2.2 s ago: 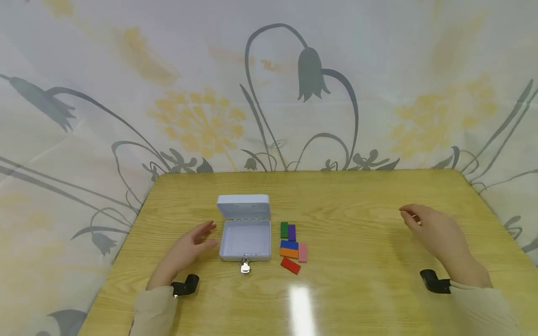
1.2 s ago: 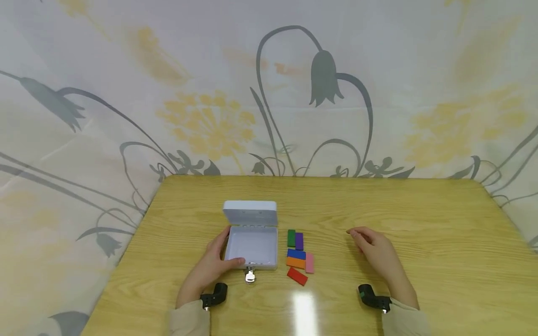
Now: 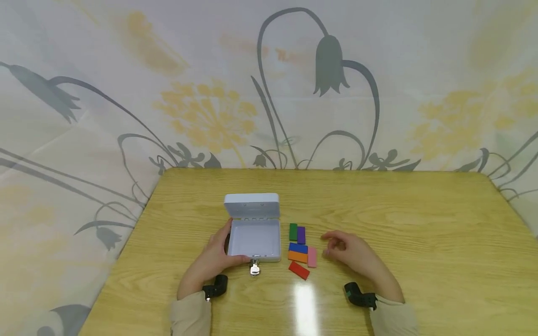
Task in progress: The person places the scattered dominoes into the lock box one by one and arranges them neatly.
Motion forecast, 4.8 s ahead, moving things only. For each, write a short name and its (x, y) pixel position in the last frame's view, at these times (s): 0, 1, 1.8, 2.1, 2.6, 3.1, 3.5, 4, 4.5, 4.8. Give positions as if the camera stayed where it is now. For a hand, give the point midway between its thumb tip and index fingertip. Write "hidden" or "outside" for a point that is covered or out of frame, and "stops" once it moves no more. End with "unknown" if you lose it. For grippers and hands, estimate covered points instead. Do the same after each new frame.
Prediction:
pink domino: (312, 257) (312, 257) (312, 257) (312, 257) (311, 259) (312, 258) (312, 258) (313, 258) (311, 250) (310, 244)
right hand: (324, 245) (313, 255) (313, 256) (313, 256) (313, 259) (313, 257) (312, 257) (314, 257) (312, 251) (310, 244)

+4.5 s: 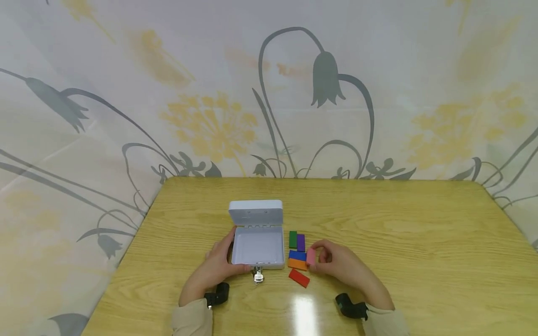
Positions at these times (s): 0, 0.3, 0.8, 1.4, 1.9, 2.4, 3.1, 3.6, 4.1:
pink domino: (311, 257) (310, 250) (311, 249) (304, 243) (305, 235) (296, 235) (271, 236) (267, 232) (260, 236)
right hand: (312, 257) (310, 251) (311, 249) (305, 243) (306, 236) (297, 236) (272, 235) (268, 233) (262, 237)

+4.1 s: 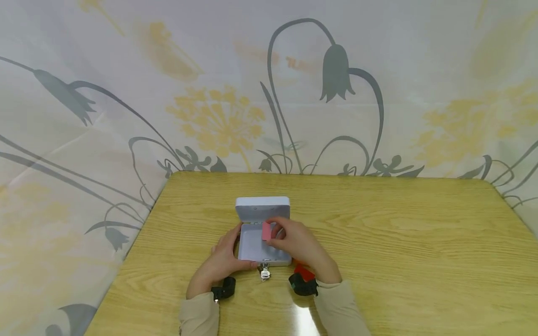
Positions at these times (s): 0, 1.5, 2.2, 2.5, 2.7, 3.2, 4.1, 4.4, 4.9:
pink domino: (266, 231) (249, 242) stops
right hand: (268, 233) (252, 242) (253, 244) (256, 246) (255, 246) (252, 244) (251, 239) (250, 236) (257, 233)

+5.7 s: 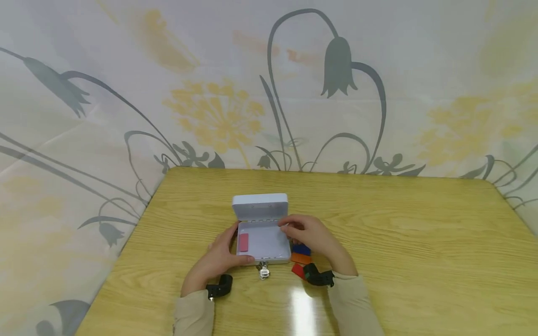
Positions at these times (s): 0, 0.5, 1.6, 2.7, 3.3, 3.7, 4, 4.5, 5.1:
purple domino: (304, 237) (304, 237) (304, 237) (306, 233) (306, 232) (307, 226) (305, 223) (304, 223) (296, 229)
right hand: (282, 227) (298, 225) (311, 231) (308, 234) (308, 231) (309, 226) (308, 224) (305, 225) (297, 232)

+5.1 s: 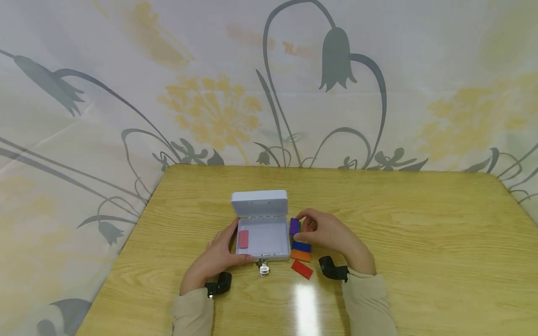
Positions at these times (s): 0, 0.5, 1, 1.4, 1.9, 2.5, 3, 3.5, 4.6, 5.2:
purple domino: (294, 227) (289, 228) (278, 232) (271, 232) (263, 228) (253, 229) (249, 237) stops
right hand: (297, 229) (292, 230) (281, 234) (274, 234) (266, 230) (255, 230) (252, 239) (254, 238) (256, 241) (254, 237)

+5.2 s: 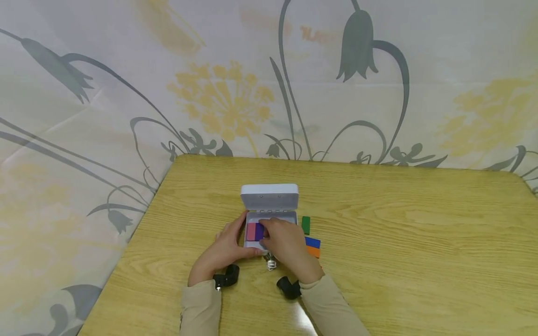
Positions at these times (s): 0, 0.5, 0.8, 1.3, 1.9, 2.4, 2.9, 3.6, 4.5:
right hand: (263, 231) (264, 231) (264, 231) (265, 226) (282, 216) (291, 214) (302, 213) (306, 219) (307, 222)

